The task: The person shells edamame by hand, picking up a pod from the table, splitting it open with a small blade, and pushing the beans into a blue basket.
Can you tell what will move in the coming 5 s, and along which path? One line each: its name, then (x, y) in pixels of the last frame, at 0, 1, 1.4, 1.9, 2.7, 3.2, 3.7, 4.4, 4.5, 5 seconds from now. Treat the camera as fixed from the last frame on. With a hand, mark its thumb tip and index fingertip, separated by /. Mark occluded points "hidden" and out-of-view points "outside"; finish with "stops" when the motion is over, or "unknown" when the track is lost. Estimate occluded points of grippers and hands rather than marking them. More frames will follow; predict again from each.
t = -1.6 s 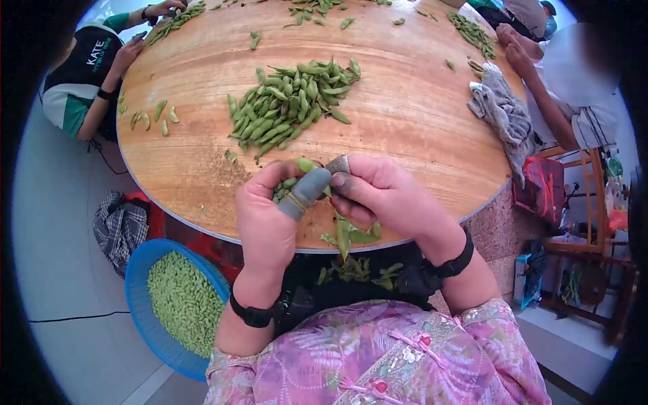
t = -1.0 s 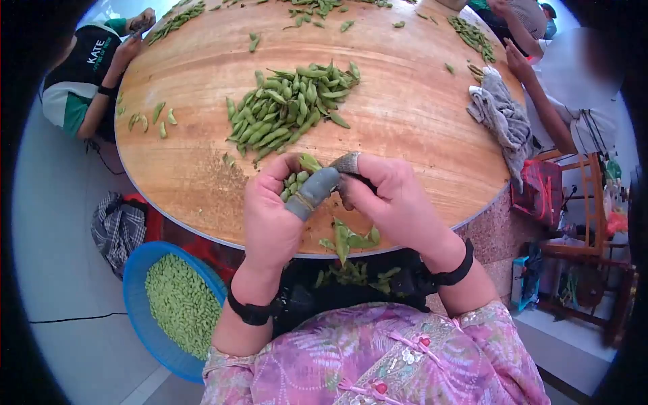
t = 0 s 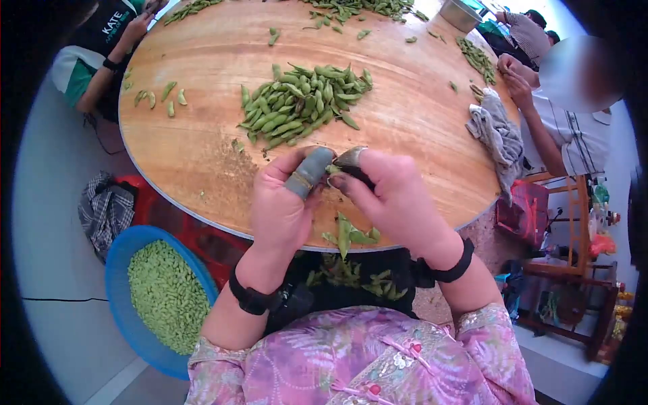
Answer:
small black-handled blade: (354, 175) (335, 117) (349, 134) (385, 175) (387, 173) (376, 166) (356, 169) (346, 171) (348, 171) (367, 173)
green edamame pod: (348, 120) (332, 128) (326, 131) (360, 174) (353, 163) (350, 156) (331, 160) hidden hidden hidden
left hand: (317, 158)/(325, 151) (117, 258)/(117, 243) (195, 201)/(185, 182) (358, 156)/(364, 149) (373, 168)/(364, 153) (346, 148)/(349, 137) (322, 158)/(333, 142) (325, 153)/(326, 141) (328, 158)/(329, 143) (345, 167)/(339, 147)
right hand: (339, 183)/(349, 173) (341, 127)/(351, 124) (350, 139)/(358, 133) (372, 184)/(366, 184) (382, 175)/(380, 184) (365, 176)/(368, 168) (349, 175)/(357, 169) (352, 163)/(343, 183) (355, 161)/(346, 175) (355, 165)/(348, 170)

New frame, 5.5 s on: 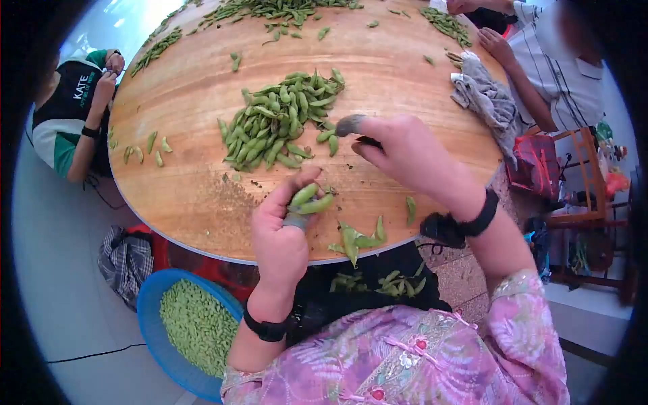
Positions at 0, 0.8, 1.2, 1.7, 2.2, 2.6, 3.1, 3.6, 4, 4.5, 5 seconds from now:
small black-handled blade: (367, 142) (361, 147) (339, 196) (352, 217) (325, 199) (310, 153) (344, 187) (326, 155) (324, 163) (348, 202) (344, 214)
green edamame pod: (333, 145) (334, 153) (314, 188) (323, 209) (307, 190) (274, 205) hidden hidden hidden hidden hidden
green edamame pod: hidden hidden hidden hidden hidden hidden (303, 159) (303, 159) (312, 178) (300, 184) (309, 197)
handful of shelled beans: hidden hidden hidden hidden (280, 216) (279, 213) (279, 208) (278, 204) (267, 205) hidden hidden
left hand: (305, 203)/(310, 171) (281, 195)/(286, 155) (301, 176)/(303, 172) (312, 195)/(319, 196) (305, 199)/(297, 190) (270, 202)/(275, 188) (310, 200)/(305, 175) (300, 193)/(295, 170) (287, 185)/(279, 166) (290, 188)/(284, 178) (312, 197)/(308, 191)
right hand: (361, 147)/(352, 132) (349, 159)/(349, 149) (334, 190)/(336, 206) (340, 198)/(334, 214) (321, 194)/(319, 203) (309, 153)/(316, 143) (335, 191)/(336, 192) (337, 160)/(331, 153) (325, 174)/(326, 164) (328, 186)/(332, 206) (327, 197)/(328, 216)

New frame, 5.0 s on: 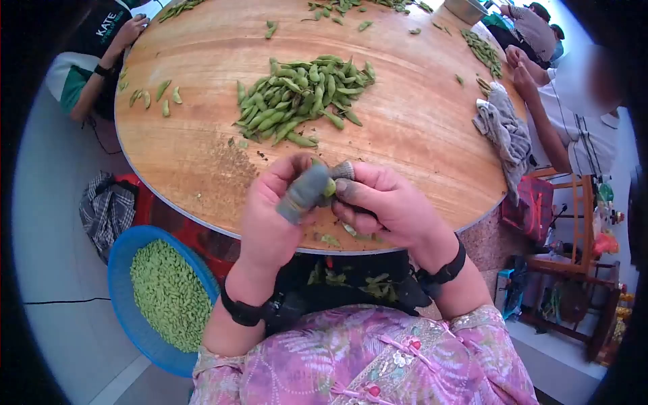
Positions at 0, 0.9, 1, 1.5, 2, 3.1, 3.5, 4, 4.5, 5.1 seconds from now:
small black-handled blade: (352, 207) (322, 168) (333, 169) (329, 206) (325, 149) (341, 205) (352, 205) (356, 185) (349, 185) (352, 156)
green edamame pod: (325, 180) (293, 196) (299, 198) hidden hidden hidden hidden hidden hidden hidden
green edamame pod: (301, 140) (301, 140) (301, 140) (301, 140) (303, 153) (320, 188) (321, 191) (323, 172) (325, 169) (304, 180)
handful of shelled beans: hidden (271, 208) (274, 211) (270, 207) (265, 204) hidden hidden (297, 185) hidden hidden
left hand: (324, 182)/(321, 174) (298, 194)/(276, 167) (302, 200)/(287, 180) (263, 195)/(271, 175) (300, 188)/(296, 160) (307, 177)/(317, 170) (309, 175)/(313, 157) (317, 174)/(322, 160) (305, 159)/(306, 148) (288, 170)/(295, 154)
right hand: (339, 186)/(336, 205) (304, 185)/(306, 180) (314, 191)/(311, 187) (315, 225)/(325, 211) (308, 161)/(317, 157) (336, 191)/(339, 214) (339, 180)/(343, 207) (339, 187)/(345, 206) (337, 189)/(352, 185) (333, 173)/(336, 169)

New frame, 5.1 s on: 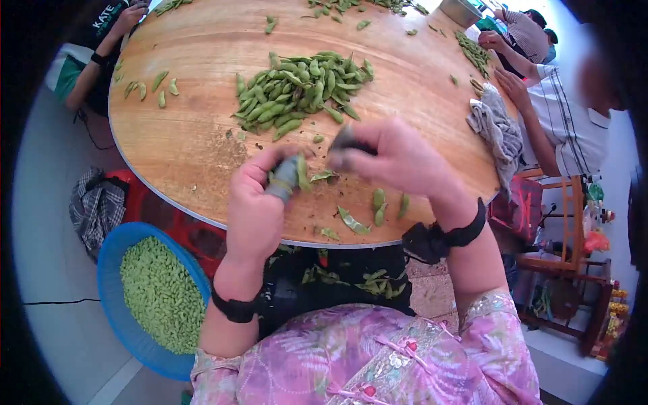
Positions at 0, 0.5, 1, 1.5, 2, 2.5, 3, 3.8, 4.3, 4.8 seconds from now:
small black-handled blade: (354, 148) (340, 170) (345, 184) (353, 173) (366, 96) (392, 186) (389, 175) (384, 155) (391, 197) (394, 198)
green edamame pod: hidden (327, 159) (330, 171) (332, 164) (329, 173) (356, 191) hidden hidden hidden hidden
green edamame pod: hidden hidden hidden hidden hidden (354, 135) (348, 147) (337, 167) (344, 156) (356, 164)
handful of shelled beans: hidden hidden (290, 174) (308, 179) (316, 191) (323, 201) hidden hidden hidden hidden
left hand: (291, 160)/(298, 144) (316, 168)/(323, 145) (317, 159)/(317, 156) (330, 171)/(333, 158) (312, 175)/(323, 154) (351, 202)/(345, 187) (352, 211)/(370, 186) (339, 170)/(336, 162) (343, 157)/(341, 141) (356, 161)/(358, 149)
right hand: (336, 164)/(339, 160) (341, 163)/(340, 181) (345, 176)/(342, 194) (348, 176)/(342, 189) (366, 96)/(365, 81) (374, 200)/(377, 193) (372, 147)/(379, 142) (372, 156)/(369, 147) (379, 173)/(374, 194) (380, 174)/(376, 191)

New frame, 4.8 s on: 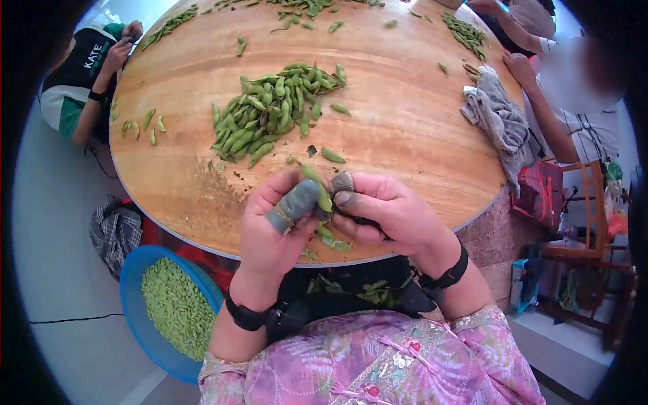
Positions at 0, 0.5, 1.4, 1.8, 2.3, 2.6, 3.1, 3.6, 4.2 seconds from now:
small black-handled blade: (358, 220) (333, 189) (342, 174) (330, 182) (389, 129) (361, 152) (361, 188) (332, 262) (322, 178)
green edamame pod: (318, 187) (310, 171) (307, 202) (306, 217) (350, 155) (330, 173) (323, 243) (318, 314) hidden
green edamame pod: (332, 155) (332, 155) (332, 155) (332, 155) (332, 155) (332, 155) (332, 155) (332, 155) (316, 199)
handful of shelled beans: hidden (285, 190) hidden hidden (270, 237) (260, 232) (244, 225) (229, 218) (271, 228)
left hand: (308, 188)/(311, 174) (310, 183)/(313, 158) (311, 218)/(328, 192) (292, 204)/(290, 167) (277, 195)/(283, 173) (318, 205)/(329, 198) (316, 204)/(324, 200) (226, 186)/(228, 174) (297, 215)/(294, 186)
right hand: (341, 196)/(338, 214) (335, 181)/(332, 194) (325, 175)/(326, 192) (303, 187)/(306, 188) (351, 131)/(347, 133) (329, 152)/(336, 150) (344, 189)/(339, 199) (321, 292)/(334, 277) (303, 190)/(314, 205)

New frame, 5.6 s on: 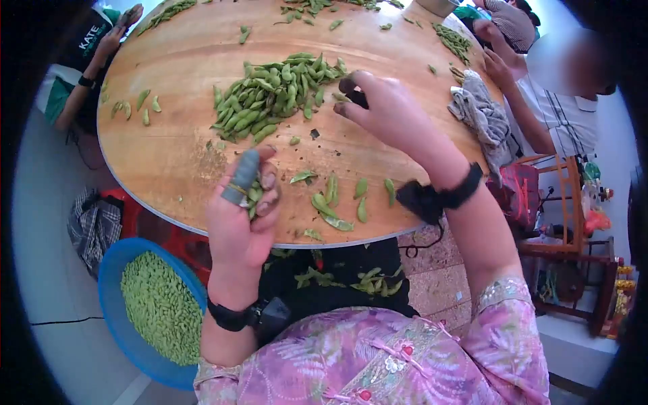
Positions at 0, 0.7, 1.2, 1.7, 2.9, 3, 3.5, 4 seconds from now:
small black-handled blade: (356, 98) (359, 184) (379, 183) (379, 160) (363, 155) (359, 108) (355, 119) (338, 186)
green edamame pod: (342, 98) (320, 168) (341, 175) (353, 165) (338, 182) (338, 182) hidden hidden
green edamame pod: hidden (319, 97) (319, 97) (319, 97) (319, 97) (319, 97) (330, 125) (307, 163)
handful of shelled beans: (254, 195) hidden hidden (330, 167) (290, 166) (281, 168) (274, 183) hidden
left hand: (245, 160)/(267, 150) (304, 160)/(309, 149) (333, 155)/(338, 151) (352, 158)/(345, 144) (317, 165)/(313, 146) (305, 166)/(303, 147) (312, 174)/(316, 143) (295, 154)/(293, 147)
right hand: (341, 104)/(346, 96) (338, 167)/(338, 186) (363, 162)/(358, 180) (371, 165)/(375, 163) (351, 171)/(352, 175) (348, 124)/(350, 123) (346, 125)/(349, 117) (326, 166)/(319, 182)

